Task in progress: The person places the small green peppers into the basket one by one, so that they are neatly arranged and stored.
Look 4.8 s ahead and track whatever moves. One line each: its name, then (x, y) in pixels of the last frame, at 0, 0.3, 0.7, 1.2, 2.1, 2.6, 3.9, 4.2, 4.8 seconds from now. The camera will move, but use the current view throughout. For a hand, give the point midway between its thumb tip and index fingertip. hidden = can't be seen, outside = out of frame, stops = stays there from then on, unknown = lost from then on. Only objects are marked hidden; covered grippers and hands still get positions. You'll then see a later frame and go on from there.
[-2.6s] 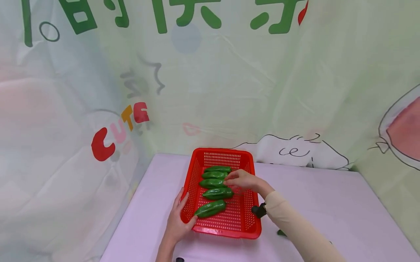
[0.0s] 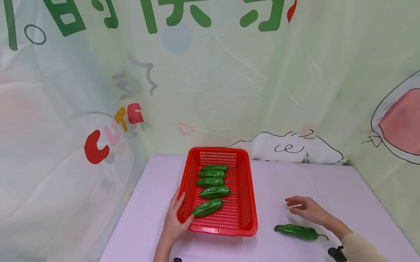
green pepper with long stem: (297, 231) (297, 231) (297, 231) (296, 233) (294, 228) (293, 215) (262, 186) (251, 182) (232, 180)
right hand: (296, 205) (300, 209) (304, 217) (308, 226) (309, 224) (306, 213) (279, 185) (267, 181) (248, 180)

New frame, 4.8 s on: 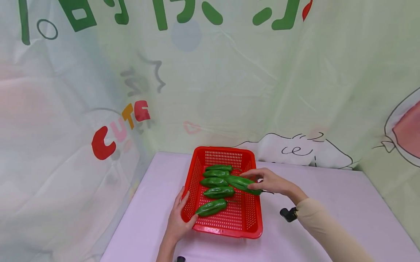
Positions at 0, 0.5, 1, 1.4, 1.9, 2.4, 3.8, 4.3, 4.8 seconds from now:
green pepper with long stem: (243, 184) (227, 186) (217, 189) (212, 197) (210, 209) (211, 213) (213, 213) stops
glossy green pepper: (212, 208) (212, 208) (212, 208) (212, 208) hidden hidden hidden (206, 201) (205, 200)
right hand: (254, 182) (236, 182) (226, 186) (221, 194) (218, 205) (218, 209) (221, 210) stops

